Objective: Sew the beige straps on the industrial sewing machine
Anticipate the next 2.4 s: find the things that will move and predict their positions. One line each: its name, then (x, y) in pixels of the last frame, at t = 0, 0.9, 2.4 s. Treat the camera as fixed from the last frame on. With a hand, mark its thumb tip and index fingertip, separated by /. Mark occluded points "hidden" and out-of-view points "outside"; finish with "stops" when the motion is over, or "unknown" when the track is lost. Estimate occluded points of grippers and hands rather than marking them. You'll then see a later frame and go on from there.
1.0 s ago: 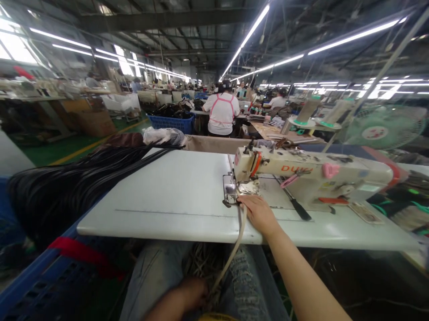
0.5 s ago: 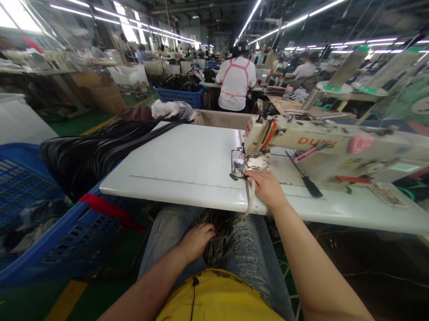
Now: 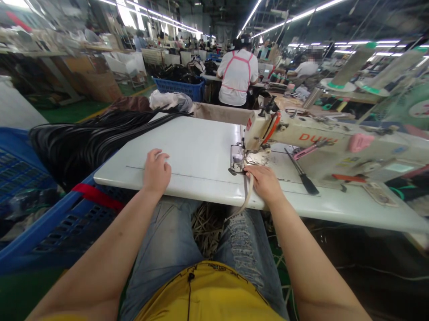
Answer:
left hand: (166, 163)/(170, 157) (167, 165)/(171, 168) (167, 164)/(170, 169)

